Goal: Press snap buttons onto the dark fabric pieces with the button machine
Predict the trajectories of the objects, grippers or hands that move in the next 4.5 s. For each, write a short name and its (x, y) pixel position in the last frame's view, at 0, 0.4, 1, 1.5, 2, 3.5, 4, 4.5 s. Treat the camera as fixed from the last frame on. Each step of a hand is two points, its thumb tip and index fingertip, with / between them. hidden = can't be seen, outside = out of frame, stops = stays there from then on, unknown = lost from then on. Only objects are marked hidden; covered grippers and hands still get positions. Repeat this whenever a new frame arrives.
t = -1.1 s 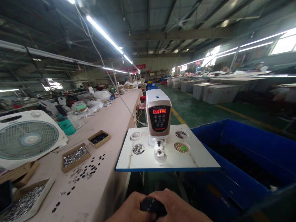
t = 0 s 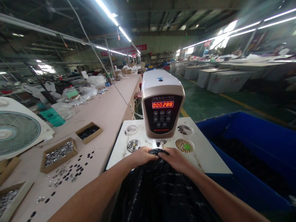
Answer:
left hand: (159, 159)/(156, 160) (157, 152)/(156, 152) (157, 151)/(156, 152) (153, 150)/(152, 148) (153, 150)/(152, 148) unknown
right hand: (160, 153)/(162, 159) (159, 146)/(163, 153) (159, 146)/(161, 149) (161, 145)/(160, 144) (162, 145)/(161, 145) unknown

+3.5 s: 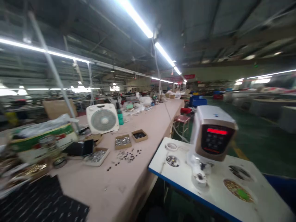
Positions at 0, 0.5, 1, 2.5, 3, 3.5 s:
dark patterned fabric piece: (39, 204) outside outside outside outside outside

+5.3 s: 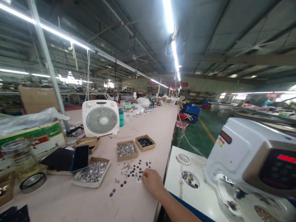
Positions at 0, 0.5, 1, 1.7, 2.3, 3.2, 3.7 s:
right hand: (145, 177)/(142, 178) (154, 197)/(153, 198) outside unknown

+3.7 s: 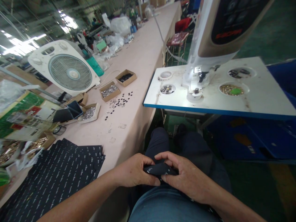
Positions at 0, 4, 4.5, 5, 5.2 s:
dark patterned fabric piece: (160, 171) hidden hidden (183, 139) (187, 139)

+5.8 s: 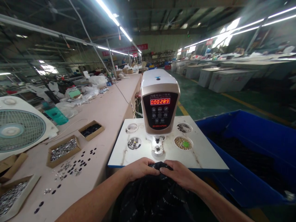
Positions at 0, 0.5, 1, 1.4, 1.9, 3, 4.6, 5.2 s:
dark patterned fabric piece: (155, 194) (153, 178) (154, 178) (154, 179) (156, 179) (161, 173) hidden hidden
left hand: (160, 174)/(160, 175) (159, 150)/(158, 151) (157, 146)/(156, 147) (157, 146)/(154, 147) (154, 146)/(152, 145) (147, 144)/(144, 142) unknown
right hand: (160, 168)/(164, 174) (160, 145)/(162, 148) (159, 142)/(160, 145) (159, 143)/(160, 145) (159, 143)/(160, 142) (166, 145)/(166, 144) (153, 218)/(154, 218) unknown

